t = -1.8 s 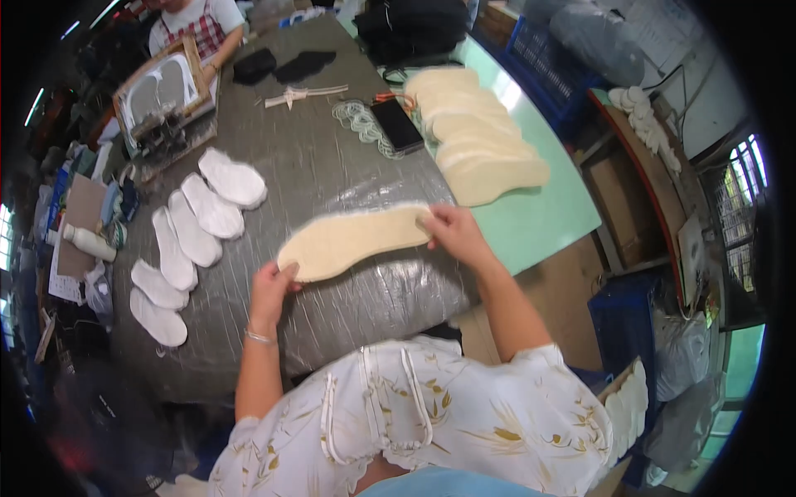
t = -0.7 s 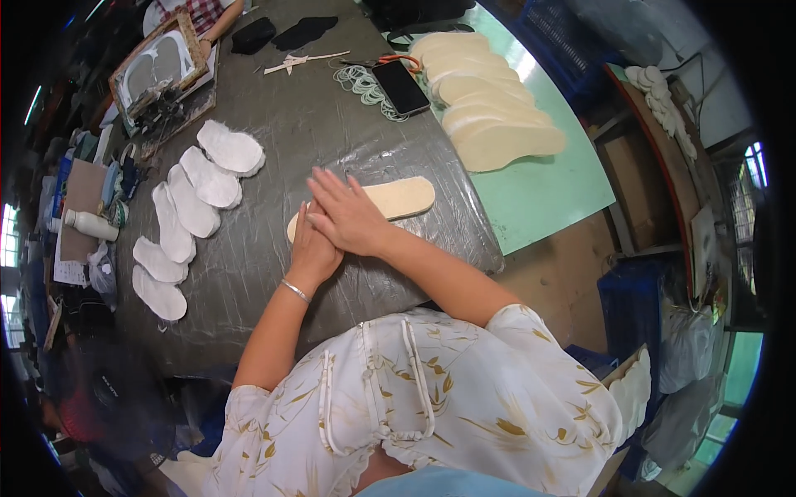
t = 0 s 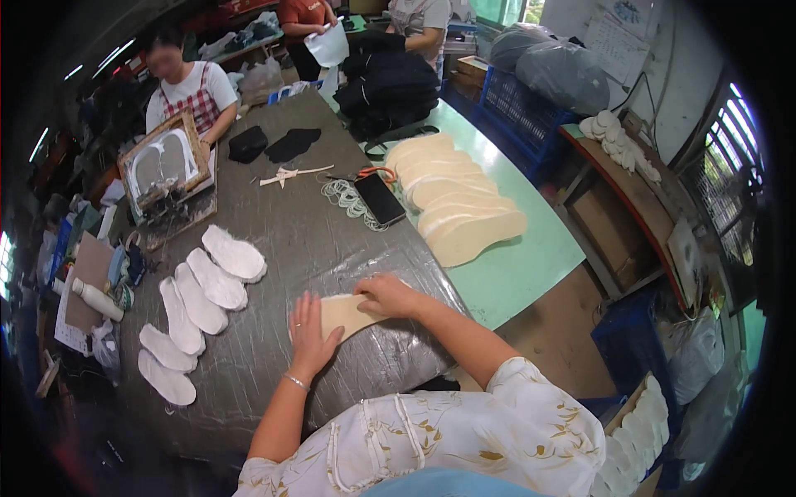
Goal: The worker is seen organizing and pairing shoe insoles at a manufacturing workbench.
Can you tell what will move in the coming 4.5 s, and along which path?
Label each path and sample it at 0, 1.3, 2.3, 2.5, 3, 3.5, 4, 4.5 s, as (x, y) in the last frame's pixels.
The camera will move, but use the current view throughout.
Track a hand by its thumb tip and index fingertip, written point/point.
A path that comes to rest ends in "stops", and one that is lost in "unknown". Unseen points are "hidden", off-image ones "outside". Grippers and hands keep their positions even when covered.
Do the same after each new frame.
beige insole with white fleece backing: (348, 312) (476, 243) (469, 217) stops
left hand: (337, 330)/(318, 299) (352, 330)/(353, 323) (354, 335)/(342, 313) (347, 345)/(321, 319) (287, 473)/(262, 471) (294, 432)/(273, 423) (274, 383)/(257, 371) (264, 295)/(252, 285)
right hand: (362, 309)/(360, 294) (487, 250)/(479, 213) (440, 213)/(427, 191) (384, 249)/(376, 242) (289, 331)/(276, 330) (266, 266)/(270, 264) (246, 225)/(250, 222) (245, 229)/(250, 226)

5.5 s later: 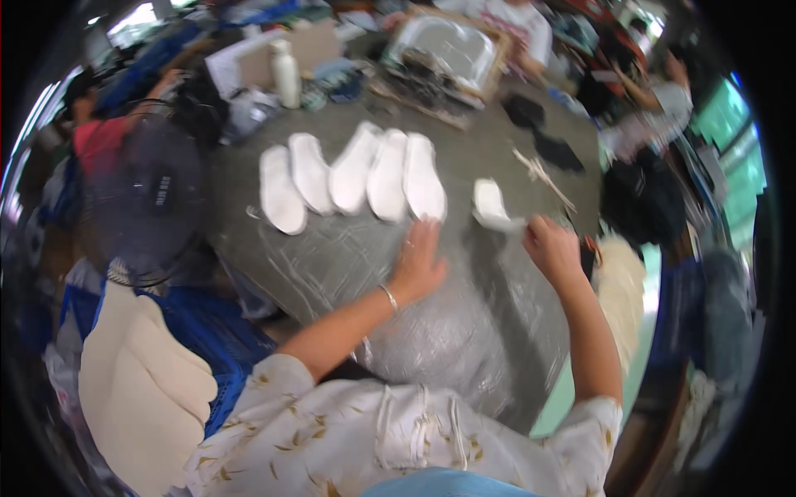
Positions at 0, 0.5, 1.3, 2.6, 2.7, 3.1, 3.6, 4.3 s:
white fleece insole: (496, 214) (480, 338) (462, 331) stops
left hand: (441, 261)/(433, 222) (428, 272)/(430, 255) (397, 290)/(394, 273) (375, 315)/(371, 303) (379, 315)/(375, 300) (379, 308)/(378, 291) (379, 307)/(378, 290) (375, 303)/(370, 279)
right hand: (529, 232)/(535, 231) (524, 394)/(527, 380) (535, 378)/(539, 367) (521, 370)/(521, 365) (523, 370)/(522, 365) (533, 366)/(538, 350) (611, 283)/(604, 289) (527, 353)/(523, 353)

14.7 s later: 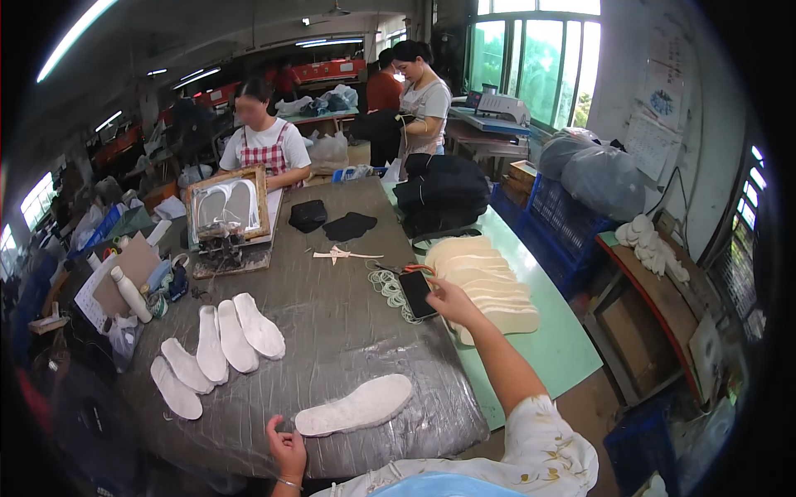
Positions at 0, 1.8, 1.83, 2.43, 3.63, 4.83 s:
right hand: (428, 298)/(430, 282) (418, 339)/(419, 333) (421, 338)/(422, 332) (434, 346)/(435, 343) (432, 345)/(434, 342) (434, 338)/(437, 335)

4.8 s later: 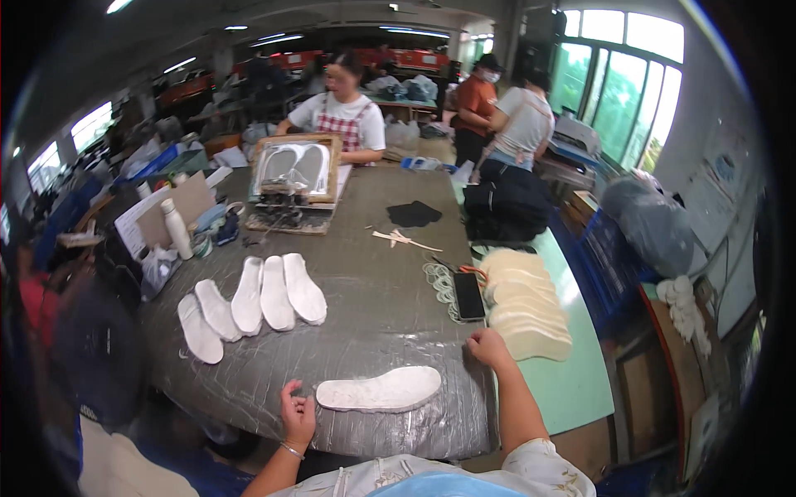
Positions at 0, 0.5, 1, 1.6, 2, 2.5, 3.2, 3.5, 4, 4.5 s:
beige foam insole: hidden hidden hidden hidden hidden outside hidden hidden (353, 378) (391, 374)
left hand: (310, 400)/(295, 383) (347, 328)/(329, 293) (336, 404)/(301, 366) (313, 426)/(279, 396) outside/(223, 492) outside unknown
right hand: (465, 339)/(468, 337) (357, 283)/(359, 258) (427, 367)/(426, 339) (457, 399)/(457, 391) (365, 425)/(354, 416) (279, 482)/(276, 478) (296, 470)/(295, 465) (313, 458)/(303, 443) (426, 392)/(417, 374) (464, 383)/(460, 383)

